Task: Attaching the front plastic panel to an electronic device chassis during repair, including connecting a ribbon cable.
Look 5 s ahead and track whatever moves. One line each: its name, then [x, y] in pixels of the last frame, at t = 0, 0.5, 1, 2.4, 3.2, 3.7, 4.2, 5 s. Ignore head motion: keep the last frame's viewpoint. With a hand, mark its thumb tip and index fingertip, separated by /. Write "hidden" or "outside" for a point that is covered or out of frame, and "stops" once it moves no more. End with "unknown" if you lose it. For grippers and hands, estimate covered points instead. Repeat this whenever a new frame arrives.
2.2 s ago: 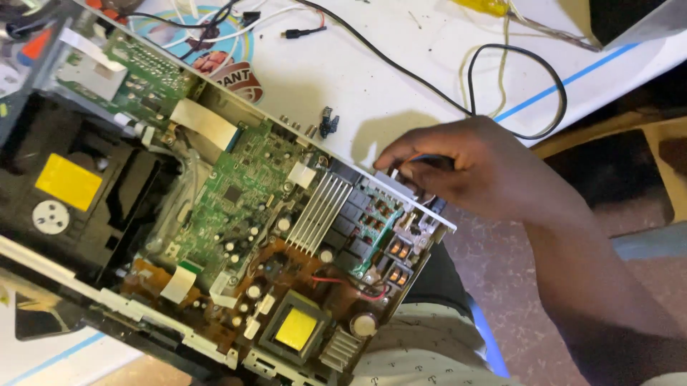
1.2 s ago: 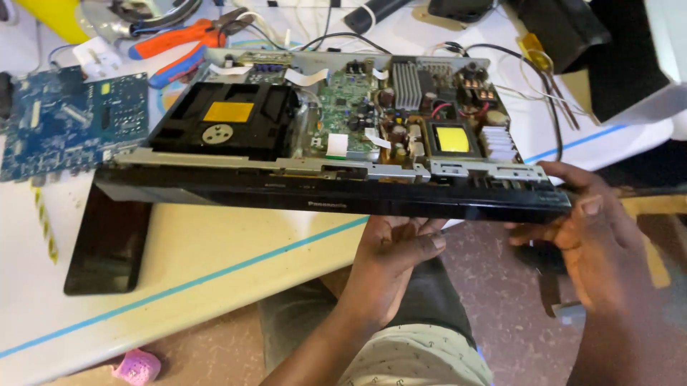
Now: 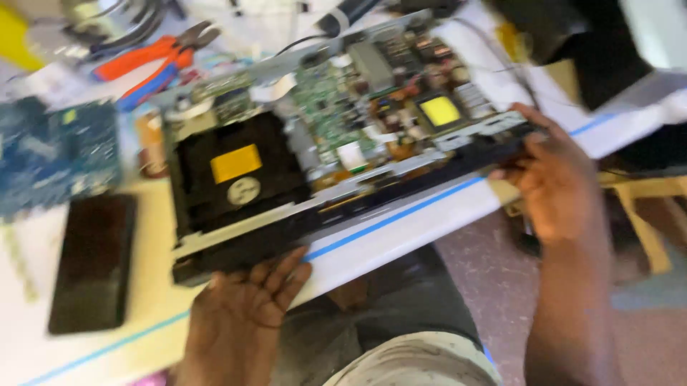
open Panasonic DVD player with black front panel: [338, 145] [285, 156] [326, 144] [300, 157] stops
left hand: [218, 276]/[244, 286] [150, 306]/[146, 284] [168, 286]/[160, 279] [163, 309]/[142, 263] stops

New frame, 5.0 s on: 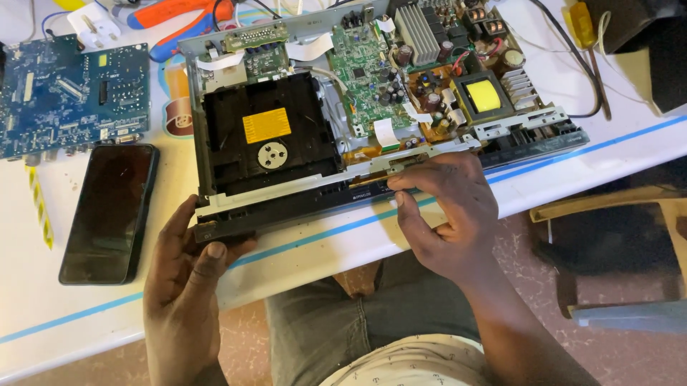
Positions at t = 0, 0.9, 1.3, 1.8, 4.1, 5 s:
open Panasonic DVD player with black front panel: [372, 112] [374, 112] [373, 112] [373, 114] [391, 95] [406, 91]
left hand: [216, 248]/[194, 199] [211, 246]/[193, 199] [215, 248]/[194, 200] [215, 246]/[193, 198] [195, 249]/[175, 186] [202, 227]/[181, 179]
right hand: [402, 194]/[397, 181] [399, 192]/[392, 181] [402, 193]/[394, 182] [409, 190]/[395, 180] [589, 134]/[593, 128] [628, 123]/[648, 86]

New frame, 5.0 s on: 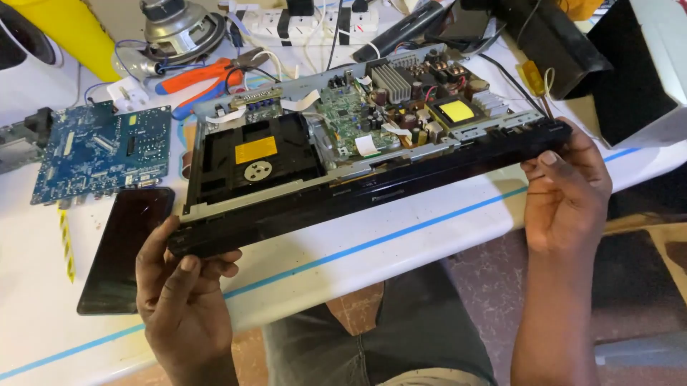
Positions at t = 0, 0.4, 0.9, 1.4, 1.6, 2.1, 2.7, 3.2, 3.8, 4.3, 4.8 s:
left hand: [187, 259]/[171, 219] [188, 263]/[152, 210] [295, 236]/[306, 245] [335, 209]/[362, 234] [343, 217]/[352, 251] [342, 215]/[374, 212] [348, 221]/[359, 214] [345, 215]/[376, 212] [348, 217]/[376, 213] [348, 217]/[377, 215] [350, 221]/[376, 206]
right hand: [544, 153]/[557, 123] [547, 151]/[557, 118] [539, 154]/[550, 127] [535, 156]/[548, 130] [534, 157]/[547, 129] [552, 150]/[563, 129] [380, 206]/[375, 179] [498, 162]/[499, 144] [520, 156]/[530, 141] [528, 145]/[538, 139] [396, 190]/[398, 174]

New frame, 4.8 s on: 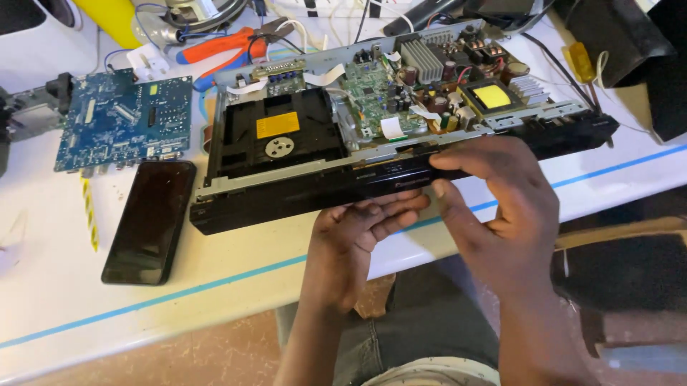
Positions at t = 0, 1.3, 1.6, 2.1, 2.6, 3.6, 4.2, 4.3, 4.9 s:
open Panasonic DVD player with black front panel: [386, 118] [375, 115] [373, 115] [373, 115] [370, 116] [370, 116] [379, 121] [382, 120] [390, 119]
left hand: [382, 206]/[408, 192] [372, 208]/[396, 200] [371, 208]/[393, 199] [371, 211]/[394, 200] [369, 211]/[392, 200] [370, 209]/[394, 203] [372, 207]/[402, 208] [373, 206]/[405, 204] [379, 203]/[411, 193]
right hand: [437, 176]/[441, 157] [389, 186]/[388, 140] [387, 186]/[383, 147] [387, 188]/[379, 145] [388, 187]/[375, 145] [387, 190]/[377, 148] [518, 163]/[522, 156] [520, 168]/[519, 162] [492, 191]/[479, 178]

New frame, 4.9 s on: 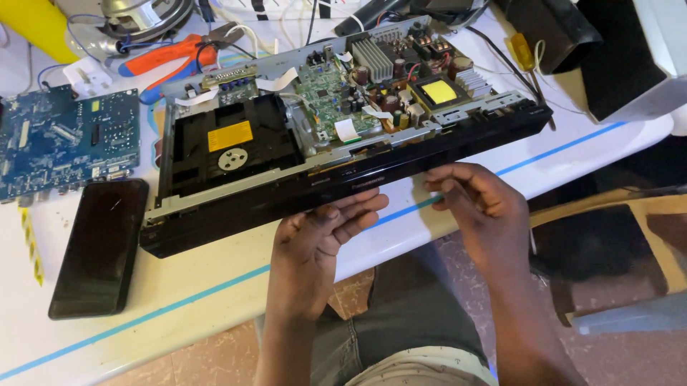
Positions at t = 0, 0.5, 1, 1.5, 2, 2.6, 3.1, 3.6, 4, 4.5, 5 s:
left hand: [335, 209]/[367, 195] [338, 209]/[370, 196] [340, 208]/[371, 199] [338, 214]/[351, 196] [336, 209]/[358, 189] [335, 211]/[354, 190] [337, 213]/[354, 190] [335, 208]/[364, 207] [337, 209]/[360, 215] [336, 210]/[352, 221] [336, 214]/[333, 231]
right hand: [446, 186]/[433, 174] [499, 167]/[494, 156] [451, 177]/[470, 125] [364, 202]/[360, 165] [366, 196]/[358, 168] [363, 196]/[356, 171] [368, 194]/[358, 165] [480, 149]/[478, 123] [465, 151]/[472, 125] [447, 160]/[450, 122] [428, 159]/[431, 123]

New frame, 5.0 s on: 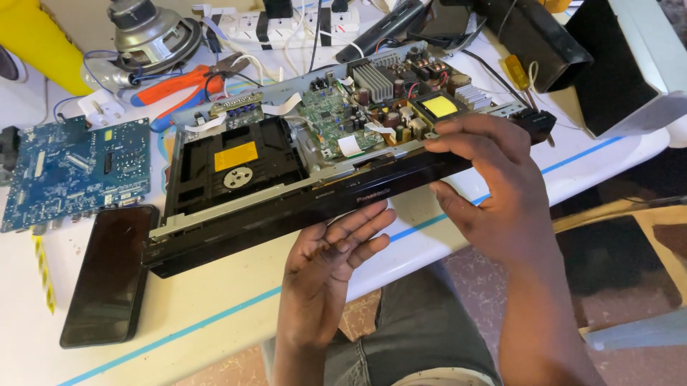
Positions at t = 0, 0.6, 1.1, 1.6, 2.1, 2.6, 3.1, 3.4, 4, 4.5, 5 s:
left hand: [342, 235]/[339, 252] [344, 237]/[368, 221] [342, 238]/[368, 213] [342, 241]/[366, 214] [345, 241]/[367, 209] [349, 241]/[369, 211] [350, 243]/[357, 199] [347, 245]/[358, 202] [339, 241]/[358, 200] [344, 238]/[348, 255] [346, 240]/[351, 251]
right hand: [429, 179]/[431, 145] [390, 199]/[356, 183] [396, 202]/[337, 193] [394, 199]/[334, 195] [400, 197]/[338, 190] [394, 200]/[335, 191] [398, 181]/[333, 197] [378, 165]/[330, 199] [381, 172]/[332, 198] [493, 150]/[445, 144] [500, 162]/[467, 150]

